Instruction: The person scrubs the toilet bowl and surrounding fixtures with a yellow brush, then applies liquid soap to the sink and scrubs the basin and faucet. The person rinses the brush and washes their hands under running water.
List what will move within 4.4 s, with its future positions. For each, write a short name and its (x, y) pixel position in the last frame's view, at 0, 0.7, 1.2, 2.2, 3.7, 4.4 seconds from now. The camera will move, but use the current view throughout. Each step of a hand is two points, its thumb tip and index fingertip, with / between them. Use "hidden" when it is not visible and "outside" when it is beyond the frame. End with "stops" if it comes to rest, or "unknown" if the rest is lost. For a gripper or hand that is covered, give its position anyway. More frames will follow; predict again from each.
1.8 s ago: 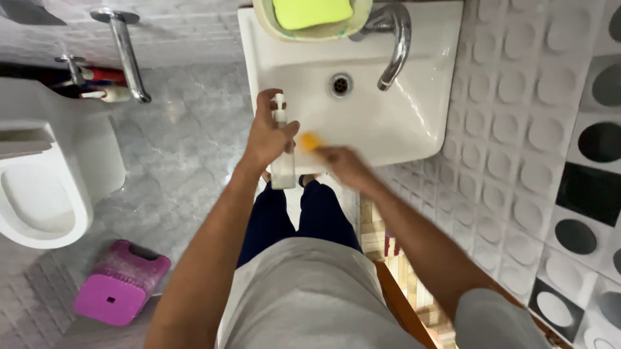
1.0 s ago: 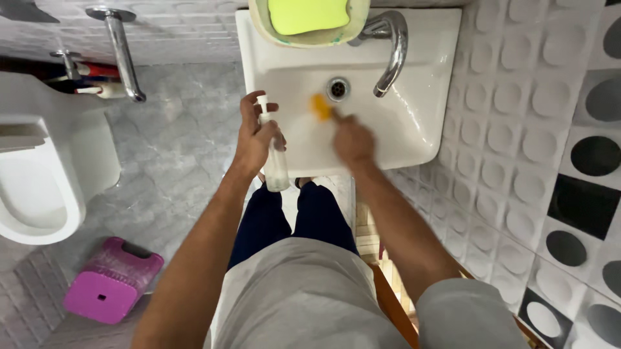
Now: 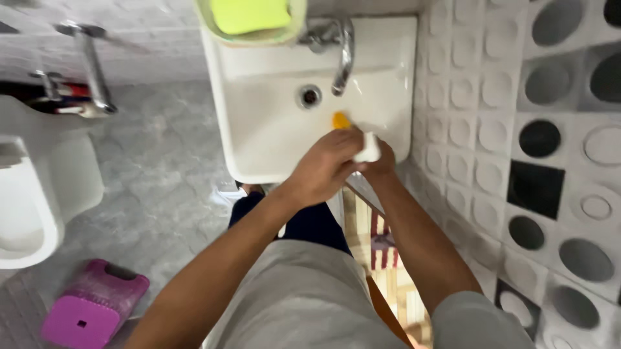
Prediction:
yellow scrub brush: (345, 125) (413, 47) (381, 52) (415, 80) (332, 68) (236, 58)
clear soap pump bottle: (367, 149) (340, 145) (354, 137) hidden (419, 33) (419, 33)
left hand: (358, 162)/(359, 144) (355, 156)/(362, 139) (366, 148)/(365, 138) (447, 4)/(443, 10) (352, 173)/(356, 162) (188, 159)/(185, 143)
right hand: (352, 151)/(347, 128) (395, 68)/(394, 50) (395, 78)/(388, 54) (415, 102)/(418, 77) (349, 94)/(349, 94) (250, 72)/(239, 48)

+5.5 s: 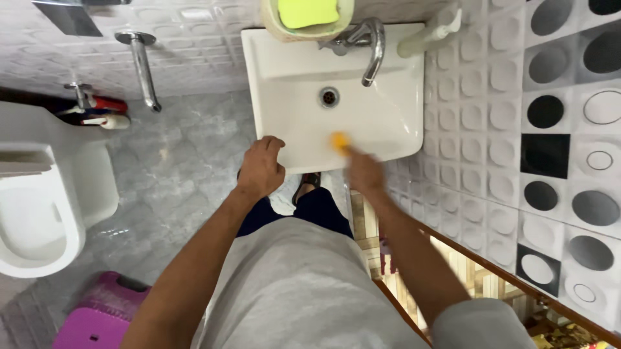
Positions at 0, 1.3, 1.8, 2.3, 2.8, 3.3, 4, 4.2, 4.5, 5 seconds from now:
yellow scrub brush: (347, 149) (334, 99) (300, 118) (383, 131) (388, 92) (434, 89) (346, 102) (368, 88) (333, 135) (367, 155)
left hand: (274, 165)/(281, 145) (283, 155)/(289, 134) (255, 154)/(255, 130) (261, 150)/(264, 127) (282, 150)/(289, 129) (308, 137)/(314, 115) (300, 140)/(306, 119) (295, 140)/(302, 117) (302, 144)/(307, 122) (301, 152)/(306, 130)
right hand: (347, 163)/(342, 151) (342, 106)/(335, 96) (307, 122)/(298, 114) (380, 146)/(372, 134) (388, 99)/(392, 102) (434, 97)/(439, 103) (361, 107)/(364, 112) (365, 93)/(366, 102) (343, 134)/(347, 137) (373, 164)/(375, 169)

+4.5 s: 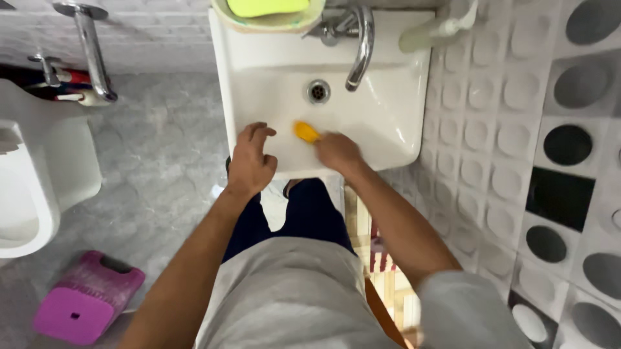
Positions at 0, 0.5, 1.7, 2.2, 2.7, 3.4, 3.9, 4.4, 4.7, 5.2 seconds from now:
yellow scrub brush: (315, 138) (348, 164) (368, 122) (270, 97) (239, 39) (372, 47) (376, 51) (348, 71) (260, 81) (337, 91)
left hand: (266, 156)/(273, 131) (265, 164)/(272, 141) (238, 184)/(244, 163) (235, 179)/(238, 157) (238, 166)/(235, 140) (265, 159)/(262, 127) (271, 161)/(270, 129) (259, 163)/(256, 132) (252, 158)/(247, 129) (237, 158)/(235, 134)
right hand: (326, 138)/(331, 140) (354, 176)/(357, 180) (368, 134)/(367, 122) (276, 103)/(272, 91) (255, 65)/(245, 43) (382, 72)/(383, 53) (369, 76)/(374, 57) (344, 85)/(344, 64) (271, 98)/(264, 80) (340, 91)/(334, 95)

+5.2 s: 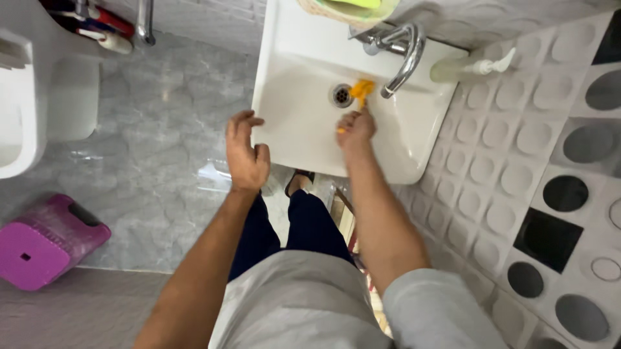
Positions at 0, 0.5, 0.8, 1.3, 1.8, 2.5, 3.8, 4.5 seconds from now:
yellow scrub brush: (358, 104) (308, 92) (326, 165) (399, 183) (406, 167) (431, 193) (343, 182) (263, 121)
left hand: (258, 148)/(262, 123) (254, 147)/(257, 121) (251, 153)/(255, 127) (271, 175)/(280, 149) (274, 188)/(284, 162) (295, 193)/(306, 170) (272, 173)/(280, 150) (204, 165)/(204, 141)
right hand: (361, 105)/(355, 108) (317, 100)/(311, 94) (338, 174)/(334, 160) (388, 191)/(389, 177) (398, 173)/(397, 164) (423, 200)/(438, 186) (346, 198)/(349, 178) (279, 132)/(271, 109)

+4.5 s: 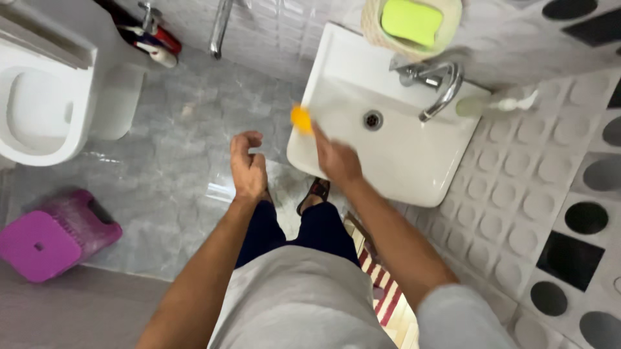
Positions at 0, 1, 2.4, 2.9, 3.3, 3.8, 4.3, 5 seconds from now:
yellow scrub brush: (310, 128) (358, 168) (379, 134) (357, 161) (368, 162) (354, 169) (355, 175) (371, 157)
left hand: (257, 157)/(261, 136) (307, 145)/(316, 124) (355, 159)/(362, 124) (351, 165)/(357, 128) (345, 172)/(351, 134) (341, 173)/(346, 136) (334, 168)/(337, 133) (377, 161)/(379, 168)
right hand: (322, 139)/(318, 119) (375, 175)/(369, 165) (384, 146)/(382, 134) (374, 172)/(370, 157) (381, 173)/(377, 161) (373, 174)/(368, 163) (369, 187)/(369, 170) (399, 169)/(401, 164)

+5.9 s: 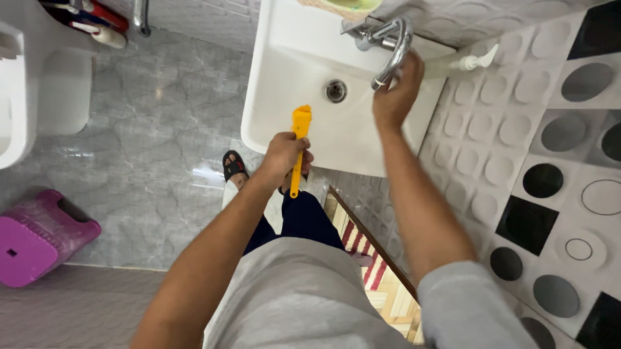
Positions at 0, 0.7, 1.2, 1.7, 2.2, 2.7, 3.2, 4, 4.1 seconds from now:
yellow scrub brush: (299, 149) (269, 159) (253, 166) (229, 187) (239, 188) (229, 186) (221, 187) (270, 172) (274, 170)
left hand: (306, 140)/(308, 147) (276, 152)/(279, 157) (260, 158)/(262, 165) (237, 178)/(240, 183) (243, 179)/(249, 184) (233, 178)/(237, 184) (227, 178)/(232, 183) (279, 165)/(280, 172) (283, 164)/(283, 170)
right hand: (389, 78)/(396, 64) (369, 93)/(355, 82) (345, 76)/(337, 75) (344, 99)/(337, 106) (308, 116)/(306, 125) (304, 121)/(295, 125) (329, 129)/(328, 138) (372, 120)/(367, 107) (364, 118)/(360, 108)

